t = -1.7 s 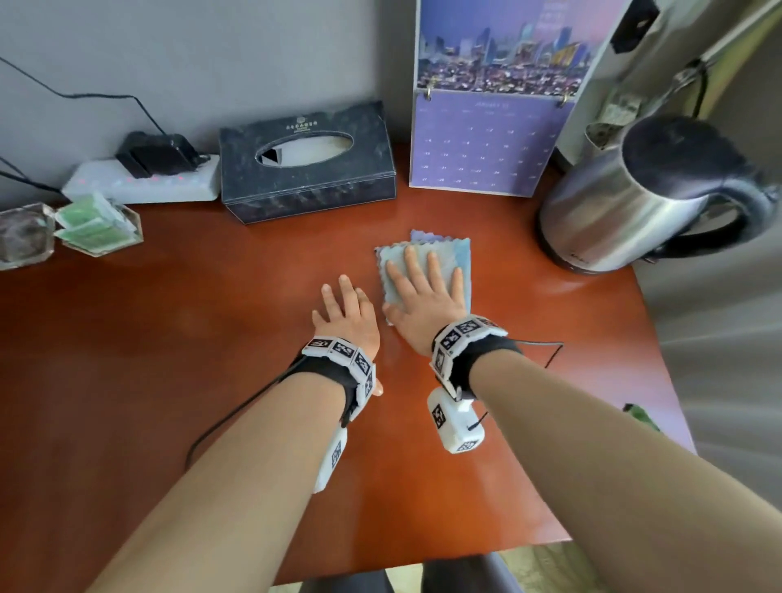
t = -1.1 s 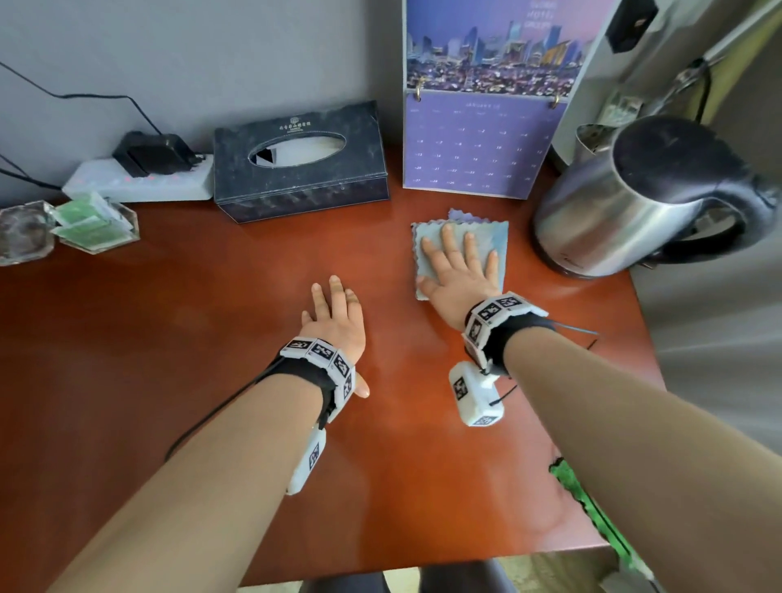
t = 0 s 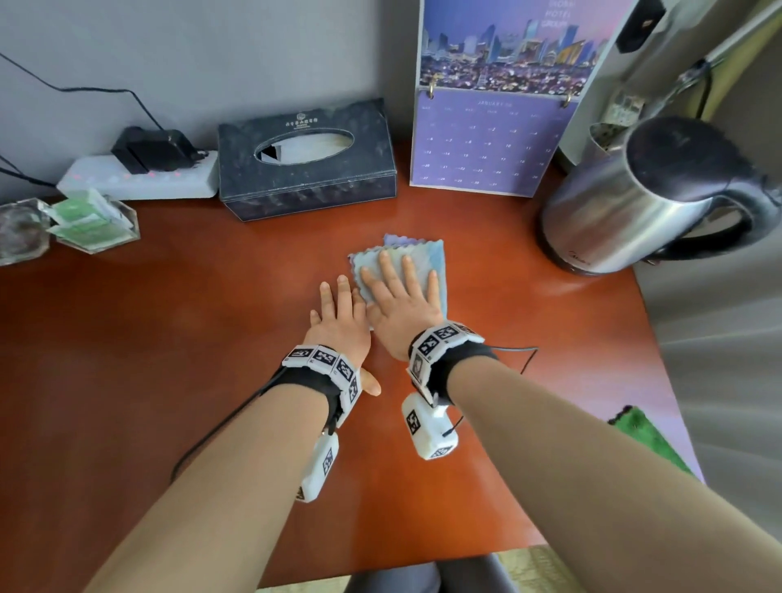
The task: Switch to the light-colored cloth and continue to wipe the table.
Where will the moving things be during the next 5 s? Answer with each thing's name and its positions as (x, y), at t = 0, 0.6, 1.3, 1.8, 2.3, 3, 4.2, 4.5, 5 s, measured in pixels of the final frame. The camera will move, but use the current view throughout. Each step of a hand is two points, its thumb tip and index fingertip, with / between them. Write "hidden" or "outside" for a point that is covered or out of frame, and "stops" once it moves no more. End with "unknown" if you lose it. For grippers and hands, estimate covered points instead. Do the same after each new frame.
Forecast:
light blue and lilac cloth: (400, 274) (430, 300) (487, 257) (535, 245) (559, 292) (562, 283) (477, 250) (467, 341) (539, 330)
steel electric kettle with black handle: (644, 198) (644, 198) (646, 198) (723, 219) (775, 208) (762, 224) (643, 197) stops
left hand: (378, 392)/(354, 292) (476, 356)/(443, 289) (540, 322)/(499, 252) (578, 311)/(548, 238) (588, 370)/(575, 289) (597, 350)/(574, 277) (499, 288)/(493, 240) (487, 400)/(473, 341) (548, 390)/(548, 328)
right hand: (367, 303)/(364, 268) (696, 327)/(719, 319) (733, 231)/(741, 225) outside outside outside (723, 221)/(729, 199) (706, 288)/(699, 271) (642, 377)/(647, 367)

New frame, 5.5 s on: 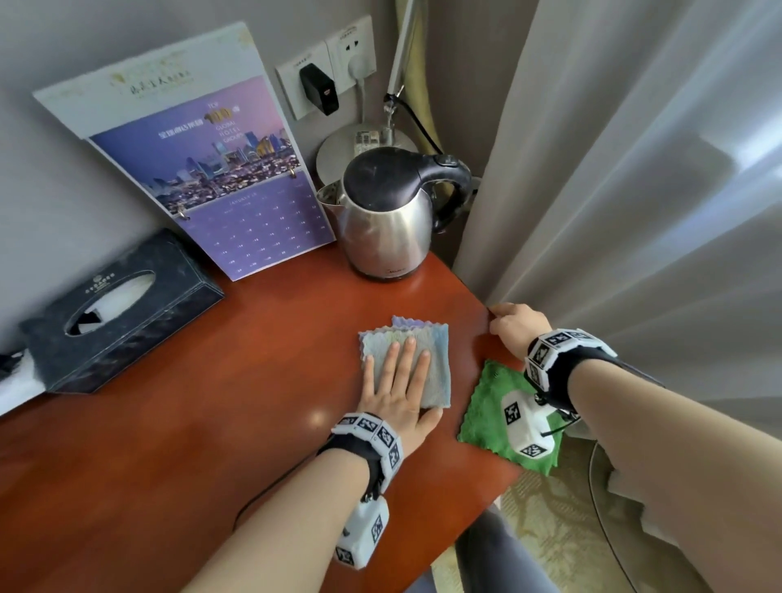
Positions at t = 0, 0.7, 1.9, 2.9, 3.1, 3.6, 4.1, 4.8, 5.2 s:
light blue and lilac cloth: (407, 362) (372, 410) (388, 453) (202, 417) (279, 372) (275, 433) (420, 463) (444, 513) (445, 504)
left hand: (436, 412)/(419, 357) (406, 439)/(377, 397) (434, 474)/(395, 446) (251, 420)/(210, 404) (329, 378)/(286, 355) (321, 442)/(285, 416) (479, 481)/(426, 439) (438, 532)/(426, 518) (518, 527)/(507, 513)
right hand: (495, 328)/(486, 308) (489, 356)/(491, 308) (430, 349)/(409, 312) (418, 343)/(396, 302) (422, 340)/(393, 302) (438, 339)/(396, 304) (472, 352)/(429, 323) (642, 385)/(586, 374) (657, 443)/(603, 427)

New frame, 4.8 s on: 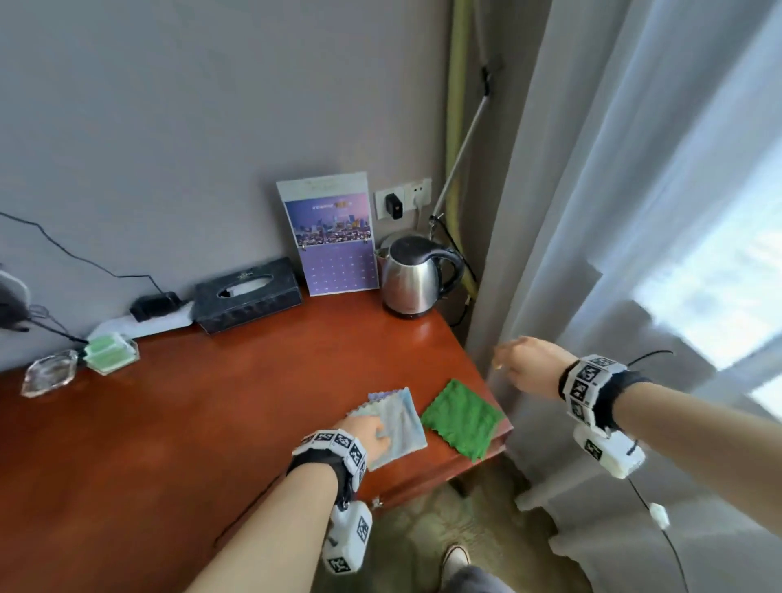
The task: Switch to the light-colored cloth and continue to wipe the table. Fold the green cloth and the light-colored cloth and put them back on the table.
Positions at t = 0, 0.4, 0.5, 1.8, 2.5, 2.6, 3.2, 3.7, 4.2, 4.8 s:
green cloth: (462, 418) (462, 418) (462, 418) (482, 420) (467, 323) (460, 329) (447, 322) (434, 327) (444, 332) (448, 348)
left hand: (384, 430)/(380, 435) (434, 453)/(432, 453) (446, 451)/(444, 444) (474, 386)/(481, 377) (447, 312)/(432, 302) (450, 305)/(439, 297) (438, 322)/(440, 293) (435, 302)/(438, 288) (379, 311)/(394, 306) (373, 340)/(385, 334)
right hand: (516, 368)/(493, 366) (529, 417)/(505, 411) (519, 422)/(499, 416) (482, 387)/(479, 381) (476, 277)/(485, 285) (468, 273)/(473, 284) (453, 297)/(442, 271) (460, 302)/(428, 265) (497, 286)/(467, 267) (508, 291)/(480, 304)

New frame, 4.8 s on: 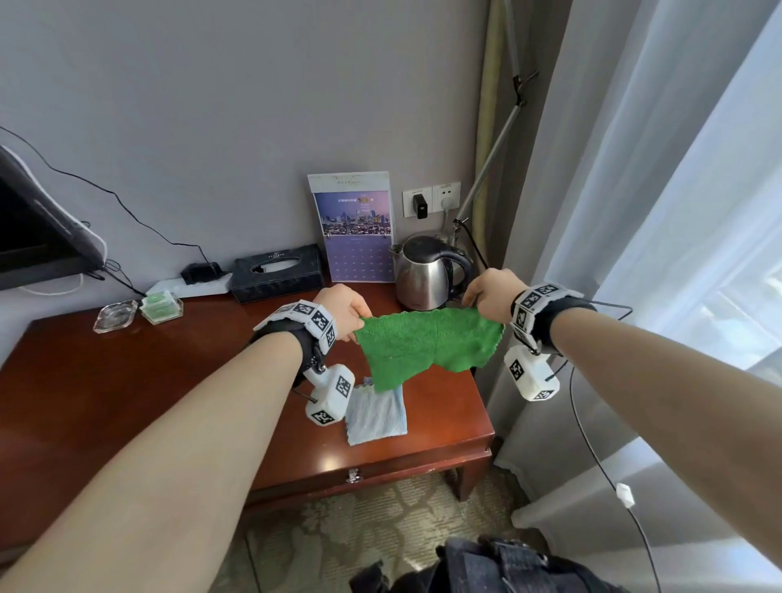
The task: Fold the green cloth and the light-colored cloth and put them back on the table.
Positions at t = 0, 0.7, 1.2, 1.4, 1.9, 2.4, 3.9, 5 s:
green cloth: (428, 342) (417, 350) (403, 334) (408, 366) (413, 380) (413, 375) (393, 364) (391, 381)
left hand: (356, 323)/(368, 320) (349, 323)/(360, 323) (347, 337)/(357, 338) (346, 365)/(356, 365) (358, 390)/(365, 392) (359, 356)/(367, 357) (411, 381)/(409, 377) (374, 370)/(368, 361)
right hand: (489, 296)/(463, 305) (471, 319)/(455, 314) (456, 328)/(444, 328) (463, 344)/(446, 348) (480, 391)/(462, 395) (469, 353)/(452, 355) (421, 344)/(423, 343) (411, 363)/(408, 355)

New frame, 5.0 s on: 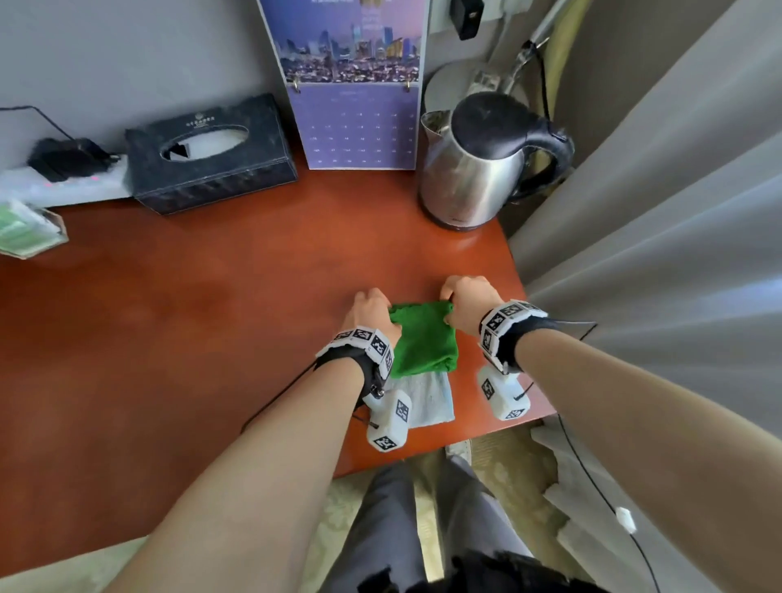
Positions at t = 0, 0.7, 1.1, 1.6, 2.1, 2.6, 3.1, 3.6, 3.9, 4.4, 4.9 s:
green cloth: (423, 339) (415, 305) (302, 475) outside outside outside outside outside outside outside outside
left hand: (397, 322)/(386, 306) (396, 262)/(384, 253) (278, 317)/(258, 299) outside outside outside outside outside outside outside outside
right hand: (452, 314)/(444, 298) (459, 276)/(463, 261) (388, 387)/(375, 321) outside outside outside outside outside outside outside outside

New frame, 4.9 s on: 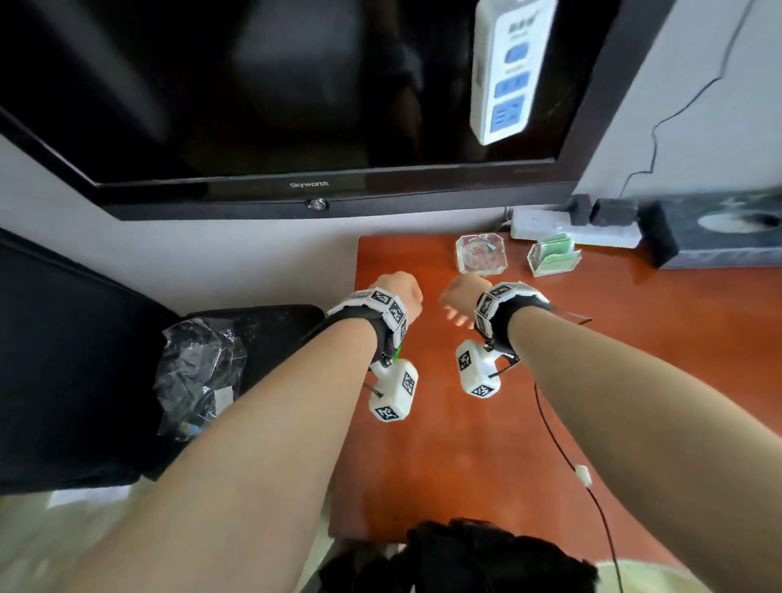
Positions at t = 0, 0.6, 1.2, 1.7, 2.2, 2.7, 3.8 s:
left hand: (412, 300)/(420, 303) outside outside outside outside outside outside
right hand: (446, 302)/(442, 306) outside outside outside outside outside outside

